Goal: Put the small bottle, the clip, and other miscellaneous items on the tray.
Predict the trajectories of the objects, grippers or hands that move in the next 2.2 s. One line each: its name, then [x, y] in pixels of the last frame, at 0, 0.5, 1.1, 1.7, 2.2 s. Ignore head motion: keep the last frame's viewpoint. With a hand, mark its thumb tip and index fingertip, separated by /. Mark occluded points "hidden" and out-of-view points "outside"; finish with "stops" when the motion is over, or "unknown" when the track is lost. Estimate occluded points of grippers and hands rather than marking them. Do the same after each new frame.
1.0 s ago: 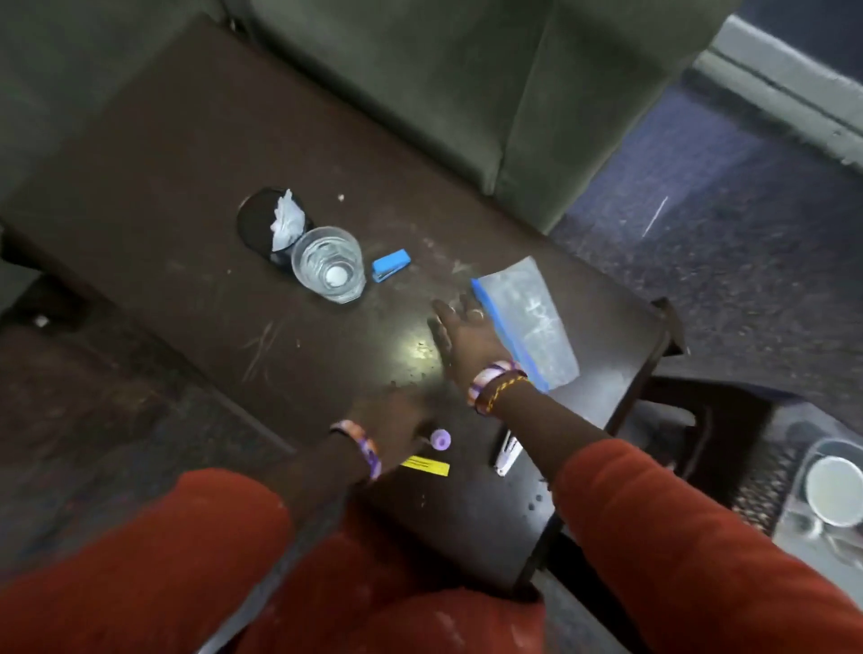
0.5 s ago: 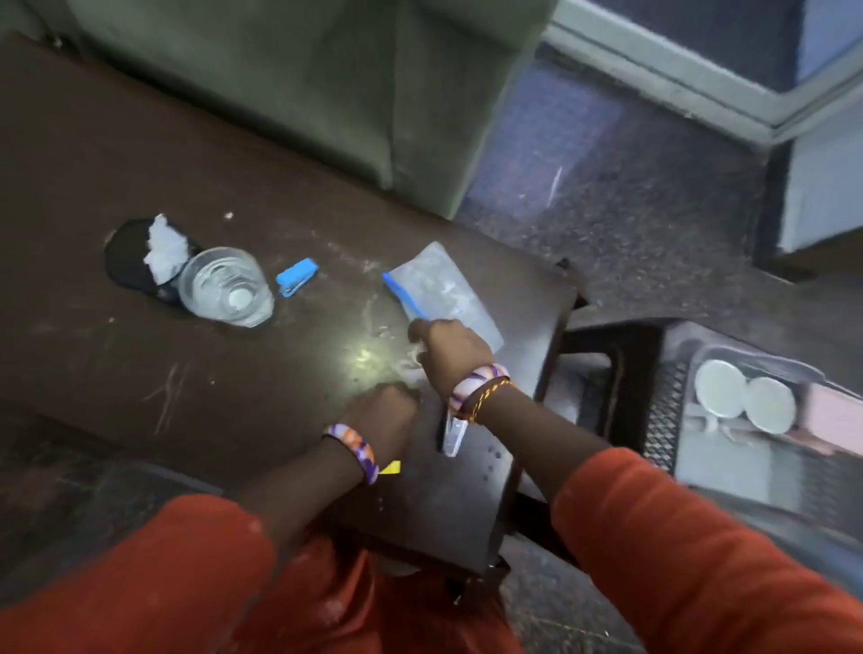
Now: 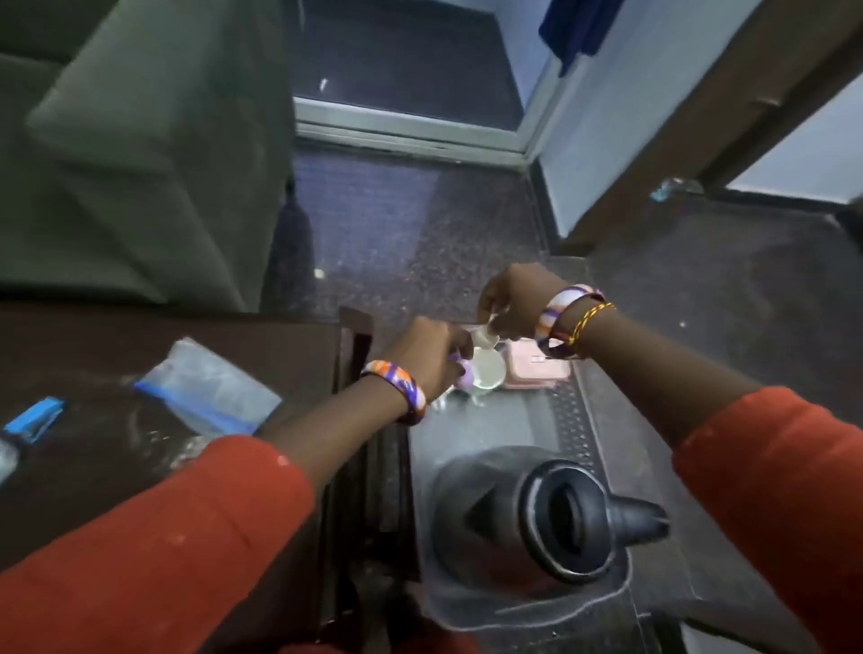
small purple bottle: [465, 373] [533, 419] [537, 414] hidden hidden
small cream bottle: [484, 336] [553, 406] [562, 406] hidden hidden
left hand: [463, 371]/[468, 360] [532, 414]/[535, 418] [510, 415]/[532, 406] [88, 471]/[109, 448] outside/[1, 524]
right hand: [495, 331]/[482, 323] [562, 413]/[553, 409] [571, 403]/[553, 390] [238, 438]/[216, 435] [41, 437]/[7, 395]

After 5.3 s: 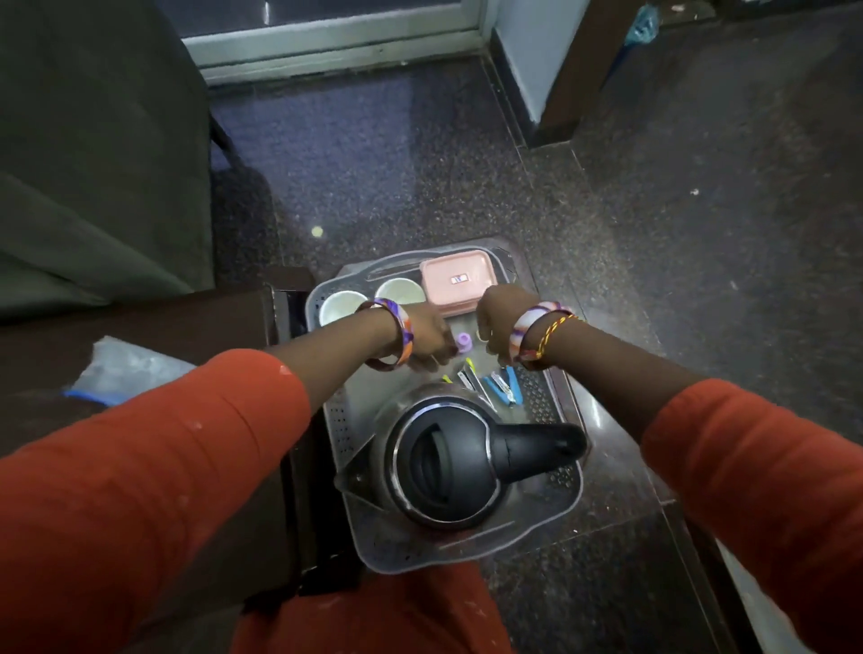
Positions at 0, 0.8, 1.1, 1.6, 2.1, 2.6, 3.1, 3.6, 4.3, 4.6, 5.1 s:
flat yellow strip: [130, 566] [130, 566] [102, 584] [284, 374] [349, 365] [360, 395] stops
clear zip bag with blue seal: [128, 373] [128, 373] [128, 373] [128, 373] [128, 373] [128, 373] [127, 377] [255, 178] [560, 290] [531, 338] [529, 373]
left hand: [427, 357]/[422, 366] outside/[8, 569] [26, 600]/[47, 589] [152, 457]/[171, 449] [246, 439]/[261, 430] [114, 392]/[133, 400] [118, 401]/[100, 402] [217, 240]/[190, 256] [481, 301]/[471, 303] [475, 323]/[470, 326] [503, 346]/[501, 342]
right hand: [493, 343]/[489, 328] [54, 534]/[57, 506] [98, 569]/[104, 556] [260, 412]/[273, 370] [301, 379]/[337, 384] [206, 431]/[211, 392] [140, 441]/[157, 384] [259, 213]/[274, 154] [590, 281]/[585, 271] [559, 330]/[554, 326] [547, 382]/[547, 362]

